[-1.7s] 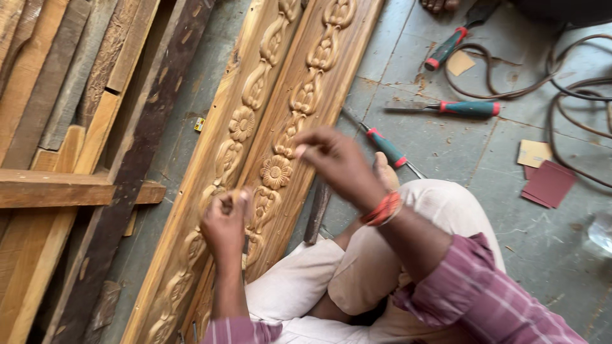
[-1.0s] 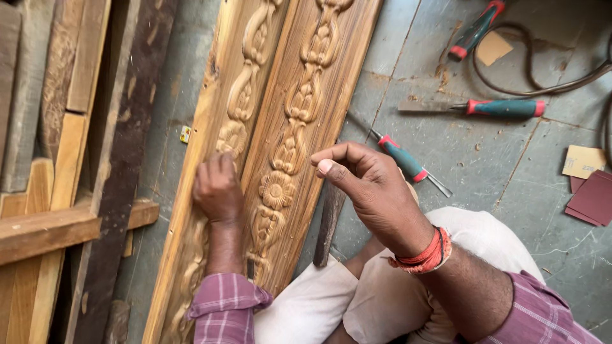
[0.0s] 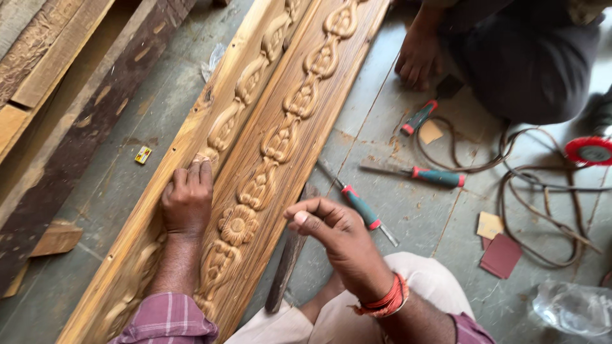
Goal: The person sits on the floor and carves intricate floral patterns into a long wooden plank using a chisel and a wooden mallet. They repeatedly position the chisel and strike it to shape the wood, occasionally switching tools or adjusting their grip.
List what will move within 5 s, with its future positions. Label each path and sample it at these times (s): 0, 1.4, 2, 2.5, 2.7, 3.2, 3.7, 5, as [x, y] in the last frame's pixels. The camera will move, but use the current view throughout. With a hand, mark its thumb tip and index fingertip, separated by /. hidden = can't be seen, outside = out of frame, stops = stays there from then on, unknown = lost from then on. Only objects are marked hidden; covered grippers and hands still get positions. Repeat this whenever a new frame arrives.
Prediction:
small folded piece of sandpaper: [201, 158] [208, 146] [203, 156] [208, 150] [210, 148] [216, 219] [223, 290] [245, 251]
left hand: [201, 172]/[202, 163] [212, 151]/[207, 147] [203, 167]/[197, 160] [199, 164]/[198, 157] [205, 159]/[206, 147] [191, 269]/[194, 276] [231, 294]/[220, 291] [259, 259]/[251, 259]
right hand: [301, 218]/[290, 216] [288, 237]/[278, 236] [292, 237]/[282, 232] [300, 228]/[291, 223] [294, 239]/[286, 233] [307, 230]/[298, 223] [283, 272]/[284, 260] [280, 293]/[275, 274]

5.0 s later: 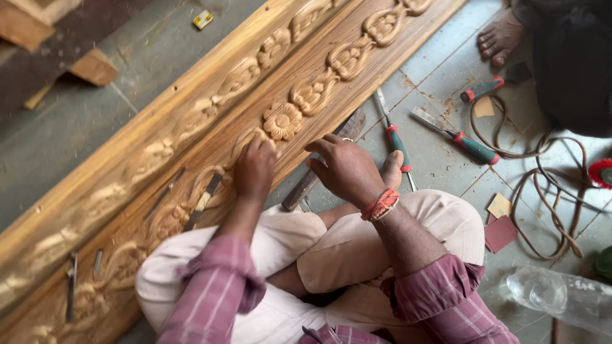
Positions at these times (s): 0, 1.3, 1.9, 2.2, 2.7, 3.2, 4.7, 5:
small folded piece of sandpaper: [269, 142] [244, 162] [236, 162] [238, 161] [235, 162] hidden hidden hidden
left hand: [278, 155]/[271, 152] [146, 146]/[141, 139] [156, 142]/[155, 138] [161, 142]/[159, 136] [166, 140]/[163, 133] [168, 139]/[166, 133] [129, 159]/[134, 156] [126, 159]/[136, 161]
right hand: [313, 167]/[313, 152] [262, 165]/[263, 160] [239, 166]/[242, 156] [239, 164]/[244, 151] [232, 167]/[233, 153] [233, 164]/[236, 153] [235, 151]/[235, 153] [232, 159]/[223, 153]

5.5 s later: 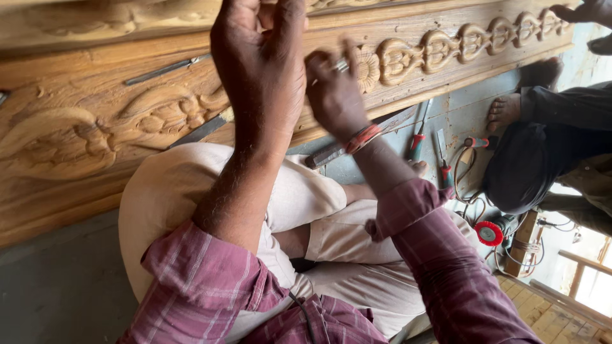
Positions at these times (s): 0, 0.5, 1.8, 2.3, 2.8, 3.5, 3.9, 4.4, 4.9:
left hand: outside/[296, 5] outside/[302, 10] [309, 18]/[309, 6] [315, 12]/outside [322, 7]/outside [319, 8]/outside [327, 4]/outside [319, 1]/outside [324, 3]/outside
right hand: [313, 81]/[299, 80] [315, 72]/[305, 72] [314, 103]/[305, 86] [310, 103]/[304, 90] [314, 99]/[302, 85] [319, 82]/[311, 67] [310, 80]/[295, 65] [305, 81]/[296, 71] [308, 81]/[301, 74]

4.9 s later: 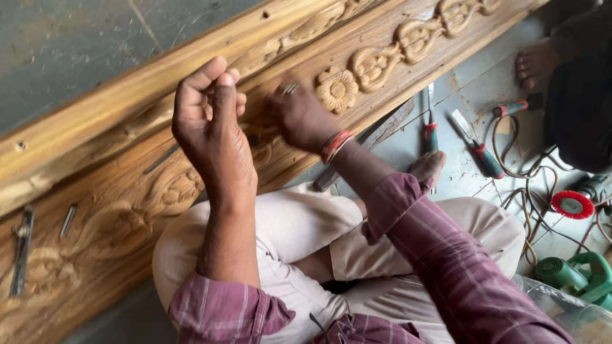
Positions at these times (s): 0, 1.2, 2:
small folded piece of sandpaper: hidden [323, 124] [275, 130]
left hand: [225, 81]/[221, 66] [324, 146]/[323, 119] [283, 132]/[279, 126]
right hand: [277, 116]/[270, 110] [369, 141]/[362, 141] [429, 138]/[418, 135]

